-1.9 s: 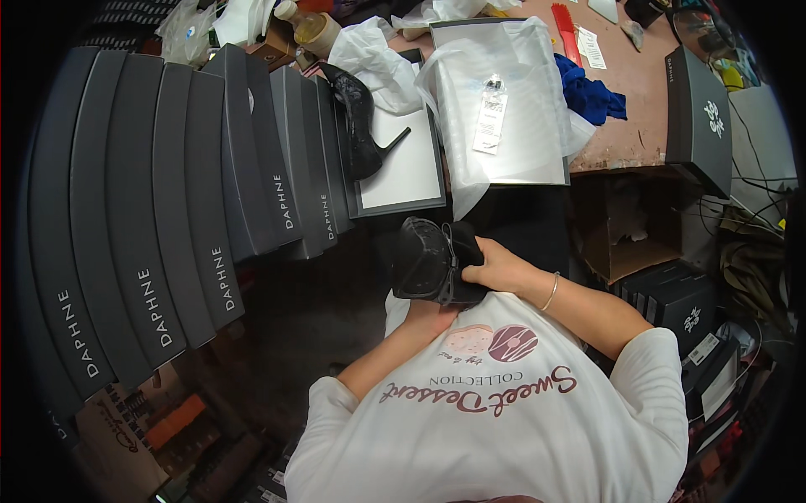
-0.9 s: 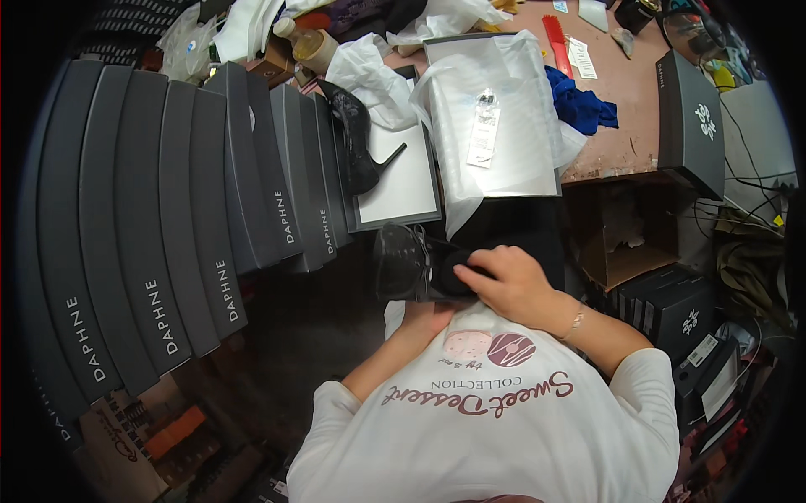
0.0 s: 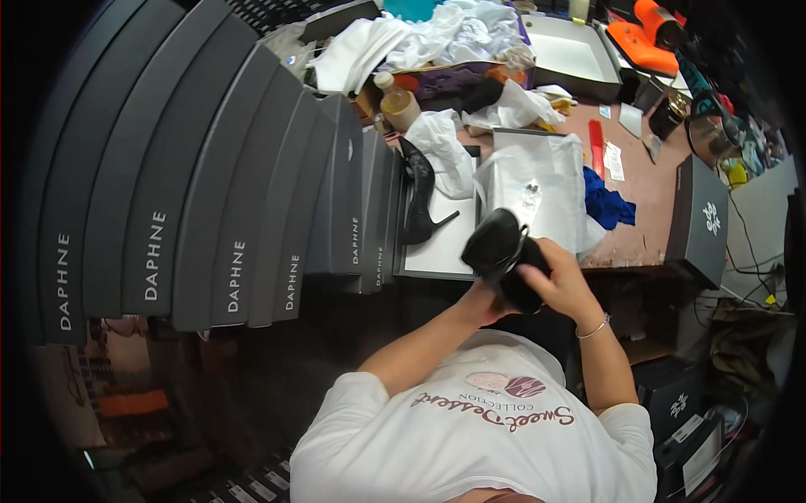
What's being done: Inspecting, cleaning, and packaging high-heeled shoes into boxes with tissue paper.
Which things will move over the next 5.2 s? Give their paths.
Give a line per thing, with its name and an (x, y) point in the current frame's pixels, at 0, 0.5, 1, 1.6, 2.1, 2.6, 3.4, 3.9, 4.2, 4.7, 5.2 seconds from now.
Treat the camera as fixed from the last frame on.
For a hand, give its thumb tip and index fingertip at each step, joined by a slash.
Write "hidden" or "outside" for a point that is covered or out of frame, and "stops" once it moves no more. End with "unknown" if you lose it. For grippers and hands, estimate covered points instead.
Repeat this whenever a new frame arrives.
black high-heeled shoe with bow: (501, 255) (542, 190) stops
black high-heeled shoe with bow: (418, 195) (421, 184) (455, 229) (418, 333) (438, 275) (428, 273) (412, 331) (423, 321) (432, 315) (439, 254) (446, 266)
black cleaning sponge: (533, 258) (508, 219) (485, 231) (460, 307) (514, 322) (463, 351) (459, 279) (465, 280) (469, 281) (474, 281) (486, 294)
left hand: (507, 263)/(529, 267) (427, 209)/(418, 195) (419, 268)/(455, 269) (461, 307)/(475, 301) (440, 275)/(458, 274) (419, 262)/(433, 258) (431, 277)/(451, 280) (427, 260)/(450, 268) (429, 261)/(456, 270) (434, 270)/(451, 267) (437, 281)/(453, 279)
right hand: (526, 271)/(523, 245) (511, 231)/(517, 212) (475, 250)/(469, 237) (461, 316)/(440, 290) (524, 341)/(519, 316) (468, 349)/(462, 346) (471, 296)/(468, 276) (457, 324)/(448, 314) (464, 311)/(457, 301) (474, 298)/(466, 285) (499, 311)/(493, 294)

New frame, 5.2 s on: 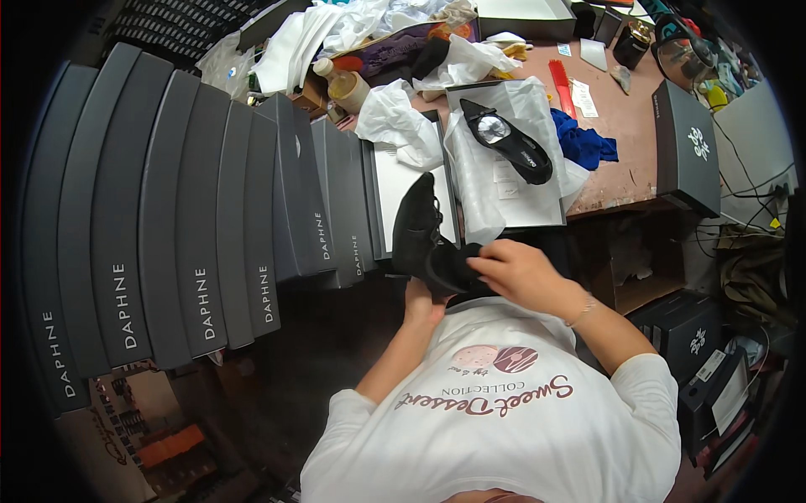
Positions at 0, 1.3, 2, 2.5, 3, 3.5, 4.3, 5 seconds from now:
black high-heeled shoe with bow: (508, 141) (508, 141) (508, 141) (508, 141) (508, 141) (496, 134) (532, 181) (503, 229)
black high-heeled shoe with bow: (426, 241) (413, 278) (407, 237) (405, 202) (408, 198) (415, 199) (390, 194) (450, 236)
black cleaning sponge: (466, 264) (472, 266) (480, 265) (548, 195) (547, 73) (572, 85) stops
left hand: (420, 259)/(436, 253) (415, 242)/(440, 241) (403, 236)/(436, 241) (401, 267)/(424, 276) (414, 204)/(390, 160) (413, 179)/(401, 159) (411, 220)/(392, 196) (442, 249)/(463, 228)
right hand: (486, 278)/(476, 263) (493, 267)/(481, 259) (498, 267)/(488, 255) (556, 200)/(552, 184) (541, 78)/(546, 59) (512, 182)/(508, 147) (561, 203)/(528, 190) (521, 223)/(485, 225)

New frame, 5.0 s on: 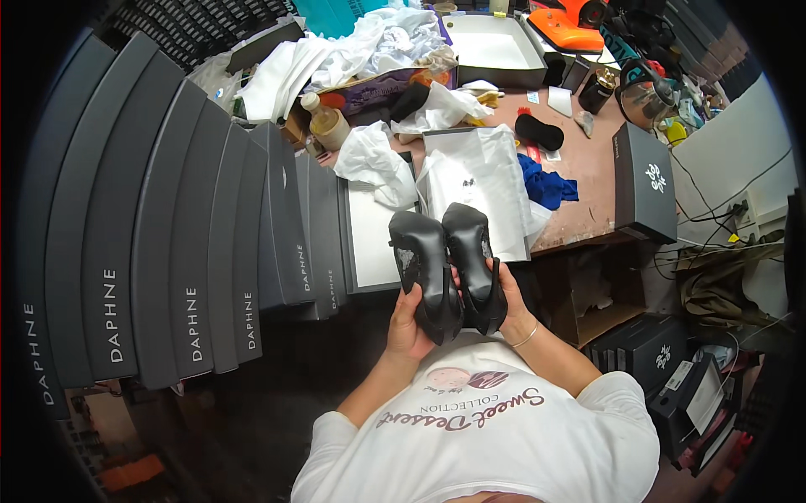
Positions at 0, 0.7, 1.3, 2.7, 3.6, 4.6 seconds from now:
black high-heeled shoe with bow: (474, 264) (472, 267) (467, 264) (479, 208) (479, 208) (498, 192)
black high-heeled shoe with bow: (426, 270) (422, 276) (416, 274) (350, 214) stops
white shoe dust bag: (443, 109) (443, 109) (443, 109) (433, 174) (412, 241) (379, 234)
left hand: (418, 283)/(437, 264) (417, 276)/(429, 258) (416, 282)/(432, 262) (443, 209)/(425, 182) (389, 249)/(383, 231) (327, 217)/(316, 204)
right hand: (490, 259)/(456, 261) (488, 252)/(452, 259) (485, 255)/(448, 258) (417, 122)/(439, 125) (421, 232)/(419, 249) (505, 214)/(503, 204)

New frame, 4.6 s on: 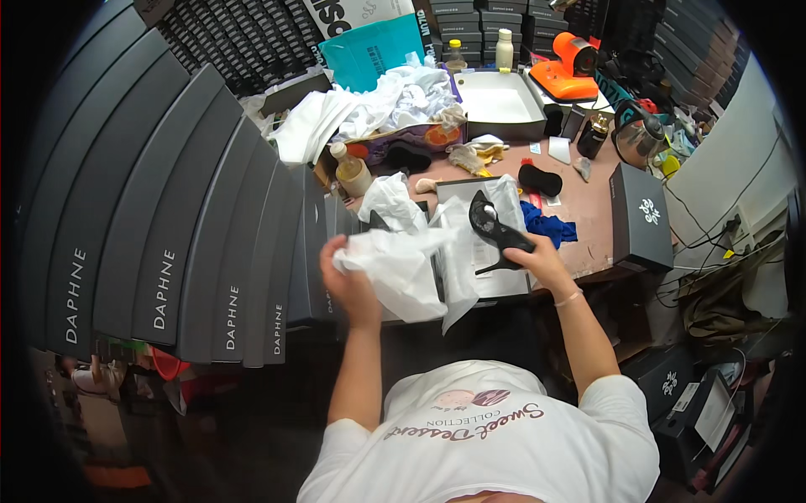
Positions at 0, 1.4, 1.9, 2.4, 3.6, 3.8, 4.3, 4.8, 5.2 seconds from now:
black high-heeled shoe with bow: (499, 230) (518, 256) hidden hidden hidden hidden hidden hidden hidden
white shoe dust bag: (397, 268) (468, 202) (534, 230) (586, 239) (562, 212) stops
white shoe dust bag: (392, 202) (392, 202) (392, 202) (392, 202) (434, 272) (427, 304) (451, 272) (439, 305) (397, 356)
left hand: (352, 251)/(344, 238) (475, 227)/(482, 213) (515, 289)/(534, 275) (567, 335)/(587, 312) (398, 264)/(406, 260) (369, 281)/(373, 279) (404, 314)/(375, 268) (399, 339)/(391, 322) (362, 375)/(356, 375)
right hand: (508, 254)/(507, 246) (568, 263)/(538, 258) (562, 263)/(549, 245) (563, 271)/(573, 251) (451, 260)/(445, 281) (462, 290)/(448, 291) (474, 263)/(460, 258) (466, 270)/(447, 279) (428, 313)/(433, 299)

